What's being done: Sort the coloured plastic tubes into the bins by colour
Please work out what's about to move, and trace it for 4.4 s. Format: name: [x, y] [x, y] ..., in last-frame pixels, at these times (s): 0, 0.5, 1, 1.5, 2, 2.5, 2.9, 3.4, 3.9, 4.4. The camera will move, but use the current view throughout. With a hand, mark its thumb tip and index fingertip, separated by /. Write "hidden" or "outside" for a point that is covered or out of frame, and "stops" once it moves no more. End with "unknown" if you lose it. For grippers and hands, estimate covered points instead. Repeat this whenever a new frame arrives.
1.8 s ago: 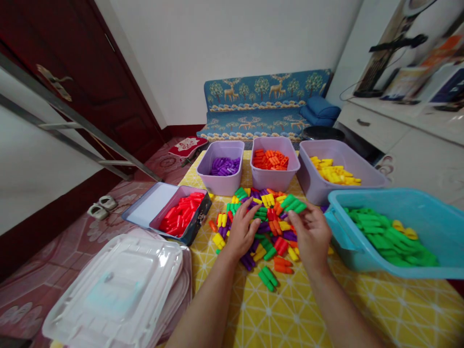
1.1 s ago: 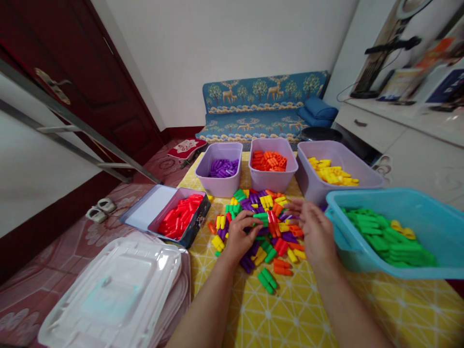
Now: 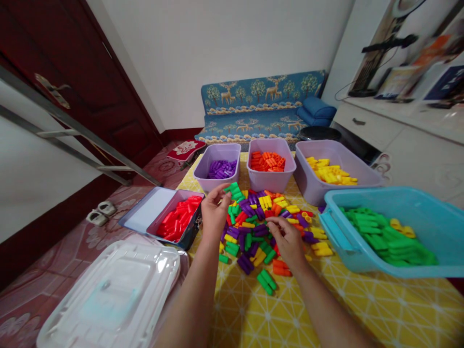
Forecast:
green tube bunch: [233, 191] [265, 225] [348, 203] hidden hidden hidden hidden hidden hidden hidden
yellow tube bunch: [402, 228] [402, 228] [402, 228] [402, 228] [402, 228] [399, 226] [398, 225] [382, 208] [331, 171] hidden
left hand: [233, 194]/[230, 186] [261, 228]/[264, 220] [258, 224]/[263, 220] [259, 225]/[264, 223] [305, 220]/[315, 217] [380, 225]/[386, 203] [379, 224]/[378, 214] [370, 217]/[374, 211] [259, 221]/[266, 214] [258, 228]/[256, 210]
right hand: [270, 223]/[266, 221] [265, 227]/[263, 221] [343, 209]/[336, 205] [330, 208]/[315, 202] [303, 270]/[296, 267] [407, 230]/[399, 221] [397, 229]/[381, 221] [371, 217]/[364, 203] [329, 177]/[335, 150] [265, 212]/[262, 195]

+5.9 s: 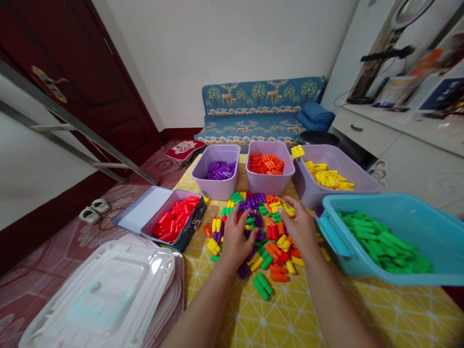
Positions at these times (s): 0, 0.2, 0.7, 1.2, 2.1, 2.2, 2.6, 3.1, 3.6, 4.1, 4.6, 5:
purple tube bunch: hidden hidden [250, 223] [251, 221] [244, 229] [243, 229] [246, 222] [246, 208] [225, 170] hidden hidden hidden
purple tube bunch: hidden hidden hidden hidden hidden hidden hidden hidden hidden [254, 229] [252, 210] [235, 176]
left hand: [255, 229]/[250, 210] [256, 229]/[247, 208] [250, 227]/[252, 215] [254, 233]/[253, 214] [252, 226]/[248, 208] [253, 226]/[251, 212] [261, 233]/[246, 206] [242, 214]/[242, 205] [224, 180]/[224, 168] [252, 241]/[252, 223] [241, 218]/[242, 209] [239, 218]/[241, 211]
right hand: [280, 208]/[284, 197] [272, 217]/[278, 202] [261, 220]/[265, 225] [258, 222]/[255, 210] [261, 224]/[255, 214] [259, 228]/[252, 214] [256, 220]/[257, 212] [256, 217]/[256, 202] [237, 194]/[239, 172] [256, 236]/[251, 229] [258, 214]/[257, 208] [234, 185]/[236, 173]

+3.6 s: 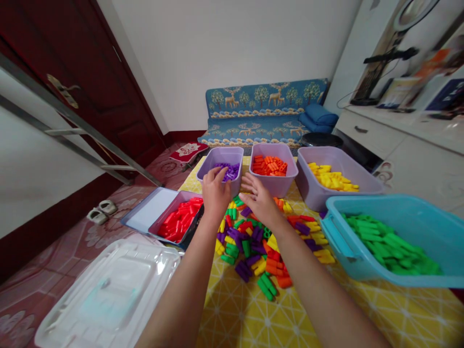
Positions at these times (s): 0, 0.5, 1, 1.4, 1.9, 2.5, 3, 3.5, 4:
purple tube bunch: hidden [259, 230] [256, 211] [239, 178] hidden hidden hidden hidden hidden
left hand: [229, 182]/[229, 170] [257, 242]/[256, 224] [245, 219]/[246, 211] [243, 219]/[246, 212] [251, 223]/[250, 207] [247, 220]/[251, 211] stops
right hand: [241, 195]/[243, 173] [260, 237]/[256, 230] [262, 215]/[261, 209] [238, 186]/[240, 175] [262, 210]/[254, 200] [260, 217]/[252, 211] [264, 211]/[260, 207] [259, 216]/[254, 209] [263, 198]/[265, 175]

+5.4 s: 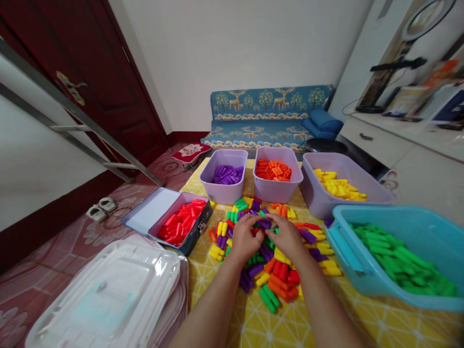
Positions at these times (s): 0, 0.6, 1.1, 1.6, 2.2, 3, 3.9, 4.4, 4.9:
purple tube bunch: [263, 223] [263, 223] [257, 218] [232, 174] hidden hidden hidden hidden hidden
orange tube block: hidden hidden hidden hidden [258, 225] [264, 220] [279, 175] hidden hidden
left hand: [259, 232]/[266, 219] [260, 226]/[262, 221] [258, 224]/[260, 217] [236, 182]/[225, 168] [256, 226]/[264, 219] [259, 218]/[263, 216] [238, 201]/[238, 180] [259, 231]/[263, 213] [255, 219]/[252, 211]
right hand: [269, 230]/[264, 215] [267, 227]/[263, 222] [271, 225]/[263, 213] [273, 206]/[269, 188] [264, 233]/[260, 223] [264, 223]/[262, 215] [278, 185]/[283, 177] [276, 225]/[277, 209] [261, 229]/[257, 216]

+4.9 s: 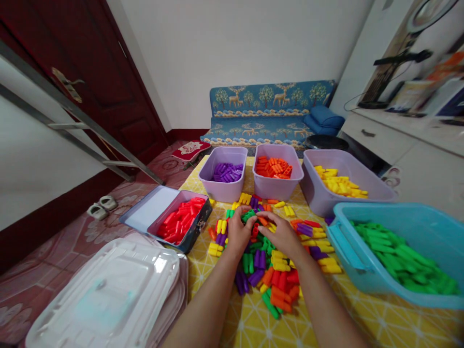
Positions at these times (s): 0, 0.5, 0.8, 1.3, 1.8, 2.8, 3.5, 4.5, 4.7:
green tube bunch: [249, 217] [254, 221] [257, 220] [266, 215] hidden hidden hidden hidden hidden
left hand: [254, 217]/[251, 209] [258, 218]/[260, 212] [251, 215]/[251, 211] [247, 221]/[253, 213] [274, 234]/[273, 223] [271, 214]/[272, 195] [264, 203]/[271, 179] [267, 228]/[266, 220] [258, 219]/[259, 213]
right hand: [261, 227]/[257, 215] [260, 222]/[257, 218] [261, 223]/[260, 217] [270, 216]/[271, 211] [377, 211]/[352, 199] [278, 232]/[277, 221] [301, 201]/[313, 188] [276, 224]/[273, 216] [273, 223]/[271, 218]

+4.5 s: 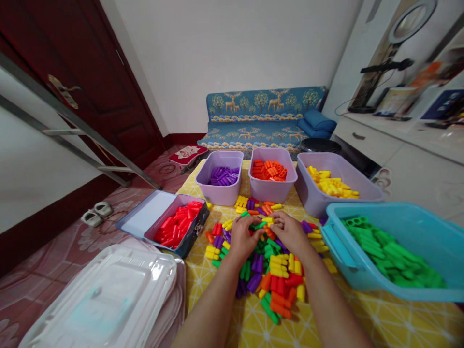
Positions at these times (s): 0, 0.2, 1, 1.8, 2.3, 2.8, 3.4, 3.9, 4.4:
yellow tube block: [268, 221] [266, 225] [310, 168] hidden hidden hidden hidden hidden hidden
red tube bunch: hidden hidden [253, 233] [254, 234] [244, 224] [245, 226] [252, 221] [246, 208] [192, 206]
green tube block: hidden hidden hidden [259, 221] [250, 217] [258, 228] hidden hidden hidden
left hand: [264, 230]/[263, 223] [255, 221]/[256, 215] [258, 203]/[269, 181] [263, 238]/[258, 216] [253, 221]/[252, 214] [253, 221]/[254, 211] [240, 211]/[257, 208] [242, 208]/[244, 204] [202, 200]/[210, 194]
right hand: [273, 226]/[270, 218] [270, 225]/[267, 220] [313, 200]/[324, 183] [275, 243]/[269, 220] [259, 227]/[258, 220] [255, 232]/[250, 223] [247, 227]/[245, 219] [264, 216]/[265, 209] [268, 217]/[267, 212]

